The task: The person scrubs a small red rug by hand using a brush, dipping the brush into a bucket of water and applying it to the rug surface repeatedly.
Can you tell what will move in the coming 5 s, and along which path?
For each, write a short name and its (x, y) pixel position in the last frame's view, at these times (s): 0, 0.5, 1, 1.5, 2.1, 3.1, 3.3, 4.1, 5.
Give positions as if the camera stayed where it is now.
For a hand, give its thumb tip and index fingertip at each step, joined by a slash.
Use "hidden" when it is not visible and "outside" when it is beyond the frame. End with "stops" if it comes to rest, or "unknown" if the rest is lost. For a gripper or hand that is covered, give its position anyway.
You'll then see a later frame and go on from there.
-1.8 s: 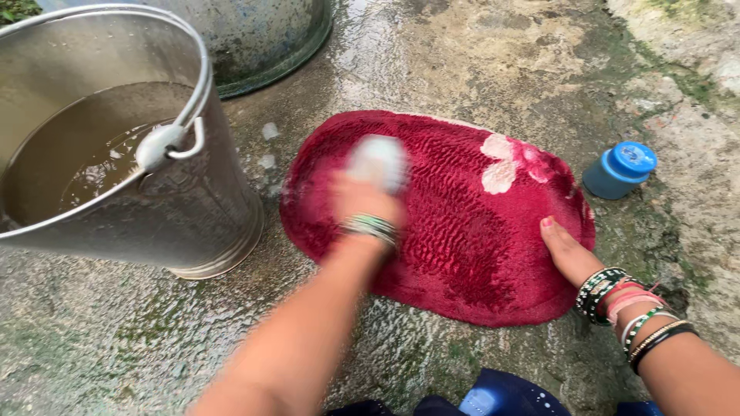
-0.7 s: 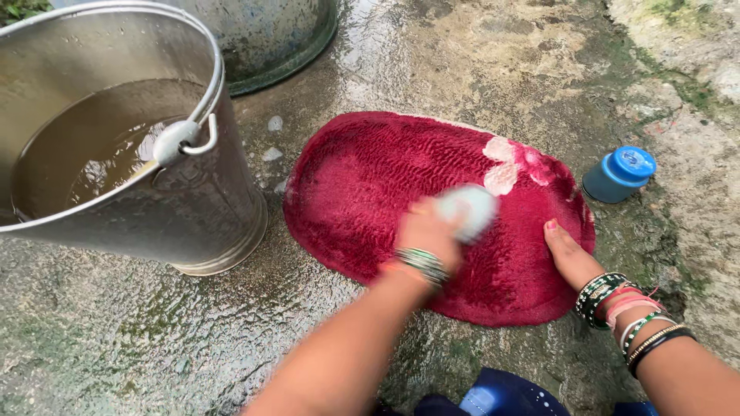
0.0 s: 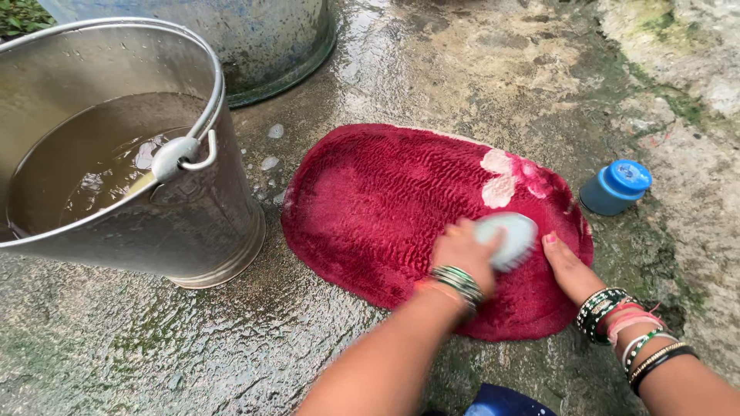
pale blue oval scrub brush: (502, 242) (408, 193) (328, 184) (509, 246) (478, 216) (482, 234) (325, 184) (353, 188) (358, 198)
left hand: (482, 269)/(496, 234) (405, 226)/(399, 194) (329, 204)/(325, 169) (488, 266)/(507, 235) (466, 241)/(467, 209) (466, 261)/(475, 226) (335, 202)/(318, 168) (358, 213)/(355, 178) (265, 145)/(276, 151)
right hand: (551, 245)/(552, 236) (545, 245)/(544, 233) (547, 244)/(546, 235) (552, 238)/(550, 234) (552, 240)/(550, 237) (544, 247)/(544, 233) (543, 243)/(548, 235) (542, 235)/(542, 233) (360, 150)/(372, 136)

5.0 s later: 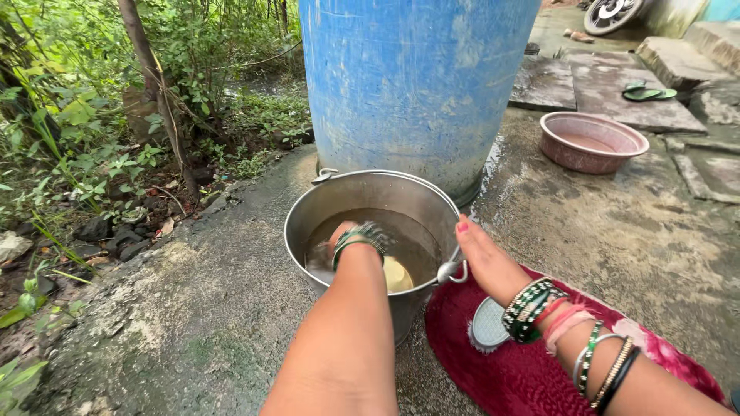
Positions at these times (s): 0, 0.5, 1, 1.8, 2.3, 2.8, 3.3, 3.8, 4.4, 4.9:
pale blue oval scrub brush: (491, 322) (491, 322) (491, 322) (491, 322) (491, 322) (448, 265) (478, 259) (455, 254) (524, 291) (567, 313)
left hand: (363, 211)/(369, 217) (504, 130)/(513, 137) (297, 217)/(299, 200) (321, 213)/(312, 217) (558, 165)/(571, 172) (441, 285)/(432, 245) (473, 285)/(467, 253) (445, 269)/(427, 256) (510, 318)/(511, 294) (562, 334)/(547, 299)
right hand: (465, 232)/(466, 221) (516, 194)/(503, 191) (581, 196)/(563, 195) (562, 219)/(550, 221) (553, 235)/(543, 239) (531, 283)/(538, 274) (558, 340)/(580, 307) (573, 346)/(589, 319) (576, 354)/(596, 329) (577, 354)/(596, 329)

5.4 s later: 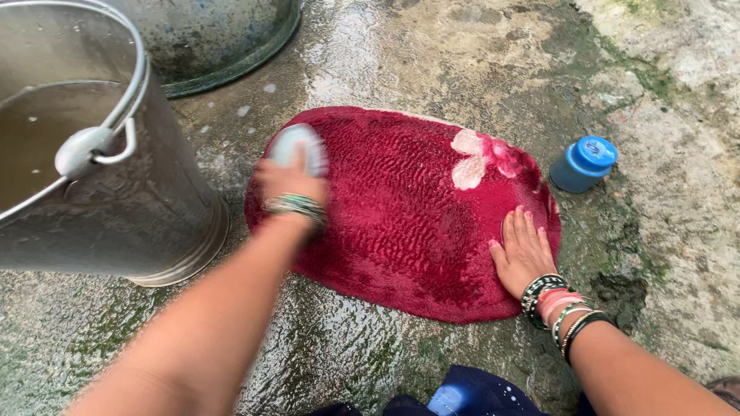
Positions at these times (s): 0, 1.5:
pale blue oval scrub brush: (297, 156) (332, 159)
left hand: (316, 181)/(297, 142) (340, 167)/(309, 169)
right hand: (494, 243)/(512, 214) (518, 222)/(527, 209)

